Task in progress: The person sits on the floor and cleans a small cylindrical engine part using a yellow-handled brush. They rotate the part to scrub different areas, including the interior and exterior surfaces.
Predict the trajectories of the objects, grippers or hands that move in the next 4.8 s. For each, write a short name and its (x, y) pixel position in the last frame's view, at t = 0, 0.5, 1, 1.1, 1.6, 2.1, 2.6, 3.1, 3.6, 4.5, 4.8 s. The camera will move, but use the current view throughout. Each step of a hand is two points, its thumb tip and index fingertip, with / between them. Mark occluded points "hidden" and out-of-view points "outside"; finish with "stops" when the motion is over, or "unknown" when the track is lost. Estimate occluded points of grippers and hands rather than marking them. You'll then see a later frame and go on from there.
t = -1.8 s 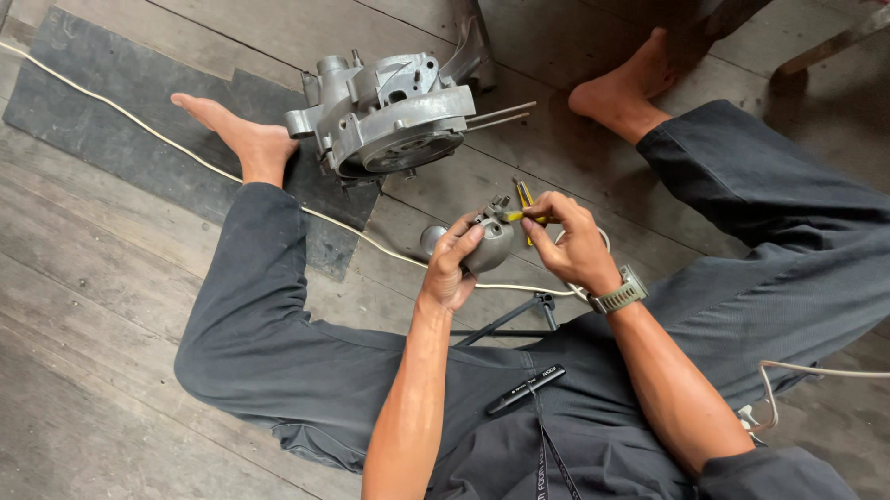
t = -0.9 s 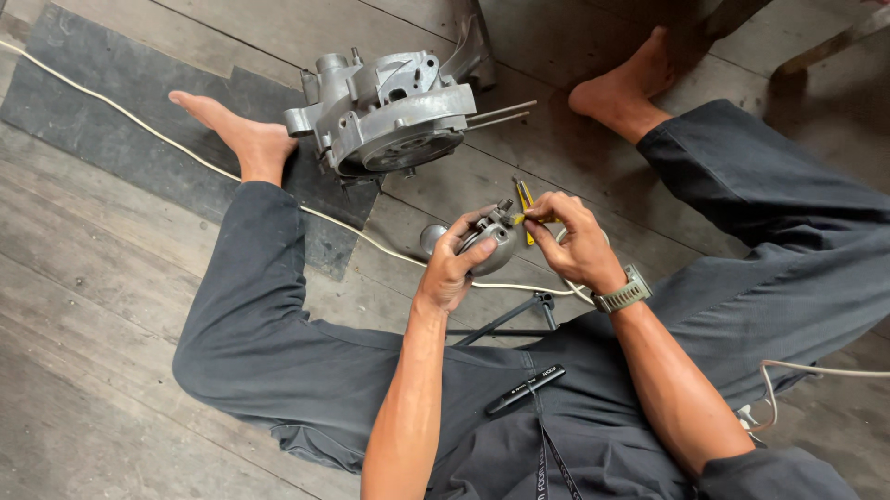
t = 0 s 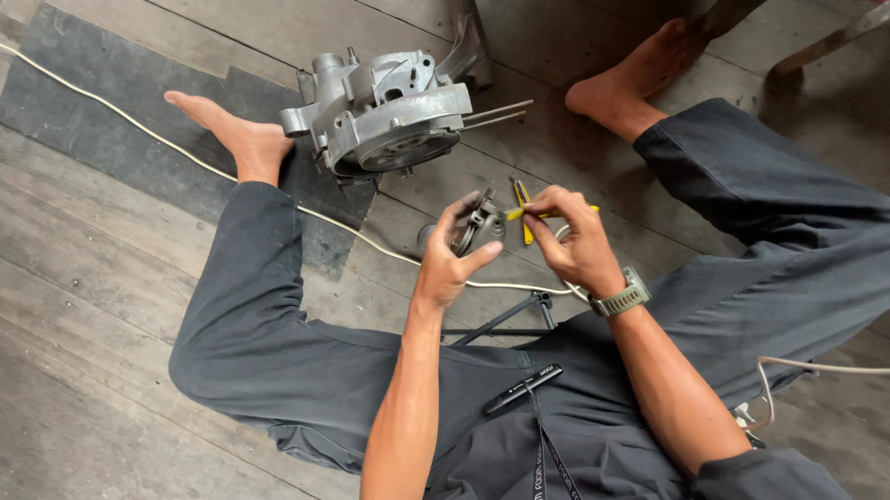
left hand: (503, 250)/(477, 194) (512, 247)/(470, 186) (512, 247)/(460, 185) (507, 245)/(458, 184) (509, 245)/(473, 207) (512, 250)/(470, 216) (504, 240)/(469, 218) (518, 247)/(480, 214) (499, 245)/(468, 212) (501, 246)/(467, 208) (505, 246)/(478, 207)
right hand: (525, 216)/(530, 215) (516, 218)/(519, 217) (525, 216)/(528, 213) (535, 212)/(535, 207) (540, 211)/(539, 204) (531, 211)/(531, 206) (529, 212)/(529, 207) (515, 225)/(518, 223) (529, 209)/(529, 210) (528, 212)/(530, 213) (508, 223)/(511, 225)

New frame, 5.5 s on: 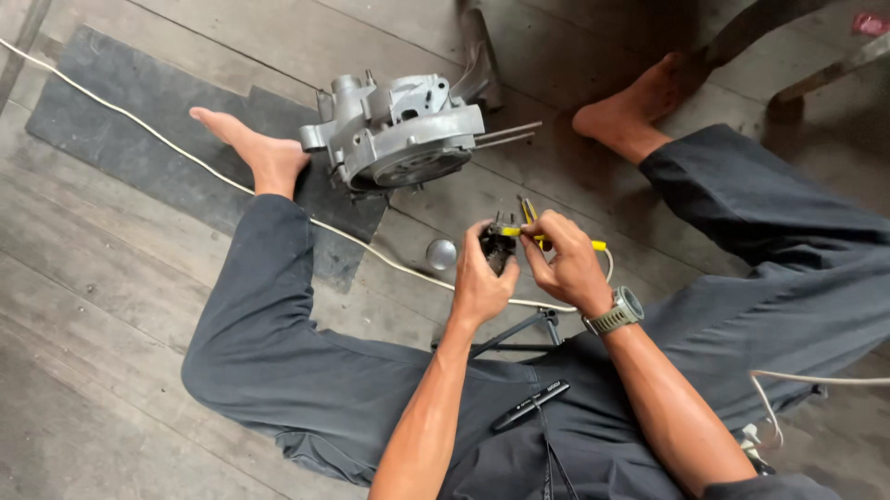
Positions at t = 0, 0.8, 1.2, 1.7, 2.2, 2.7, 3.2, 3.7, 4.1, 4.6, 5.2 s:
yellow-handled brush: (551, 239) (558, 240) (565, 234) (558, 238) (550, 249) (543, 232) (552, 233) (554, 236) (547, 236) (549, 237) (541, 255)
right hand: (522, 238)/(527, 236) (532, 239)/(537, 236) (542, 229)/(542, 224) (529, 235)/(532, 234) (520, 242)/(523, 239) (517, 240)/(518, 234) (524, 236)/(529, 232) (526, 237)/(530, 234) (522, 239)/(527, 236) (521, 239)/(525, 238) (521, 247)/(523, 245)

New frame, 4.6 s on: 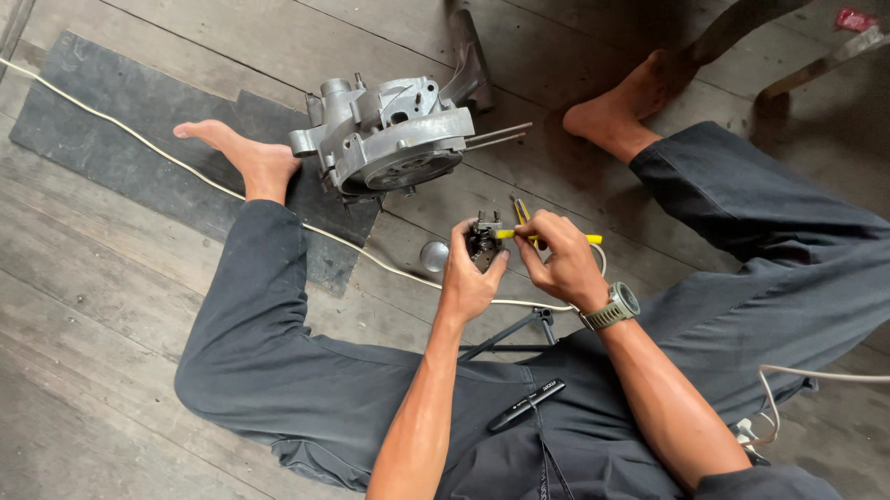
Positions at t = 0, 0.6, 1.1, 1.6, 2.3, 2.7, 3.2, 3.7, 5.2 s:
yellow-handled brush: (545, 236) (537, 254) (551, 229) (533, 245) (542, 238) (534, 246) (529, 261) (534, 248) (535, 247)
left hand: (507, 254)/(477, 221) (499, 259)/(471, 218) (507, 261)/(477, 224) (449, 231)/(465, 243) (470, 226)/(474, 227) (461, 224)/(464, 221) (455, 226)/(463, 229) stops
right hand: (517, 238)/(521, 237) (517, 247)/(519, 244) (543, 212)/(543, 205) (521, 228)/(523, 216) (527, 230)/(525, 221) (512, 245)/(514, 244) (499, 257)/(504, 263) (509, 237)/(512, 242) (509, 237)/(511, 242)

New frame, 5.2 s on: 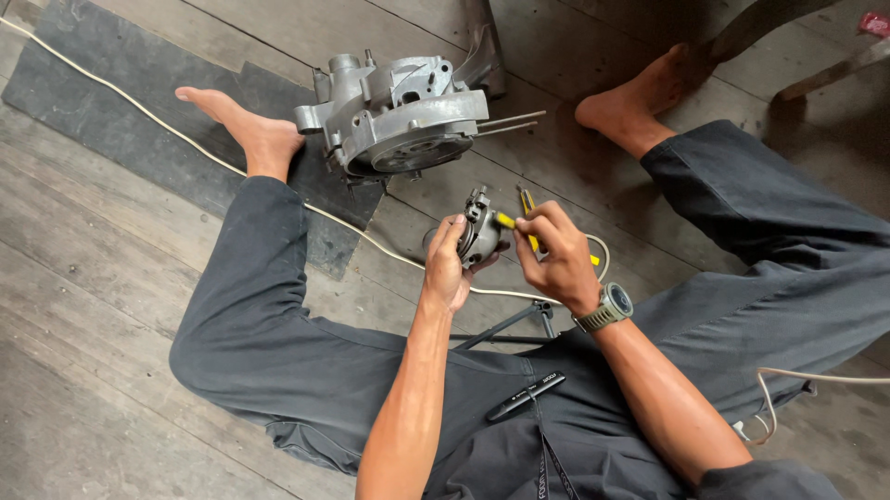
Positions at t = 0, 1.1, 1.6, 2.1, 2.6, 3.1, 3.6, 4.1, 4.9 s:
yellow-handled brush: (545, 239) (526, 259) (522, 258) (542, 236) (532, 252) (525, 261) (542, 241) (541, 236) (535, 236)
left hand: (462, 214)/(470, 223) (457, 209)/(469, 203) (461, 211)/(479, 213) (455, 209)/(482, 221) (453, 213)/(480, 219) (450, 208)/(476, 216) (448, 210)/(473, 222) (451, 210)/(475, 221) (459, 215)/(477, 203)
right hand: (519, 227)/(521, 232) (498, 261)/(499, 263) (495, 261)/(496, 265) (520, 226)/(518, 229) (505, 247)/(506, 250) (497, 259)/(500, 266) (513, 234)/(517, 242) (517, 233)/(516, 238) (515, 243)/(507, 251)

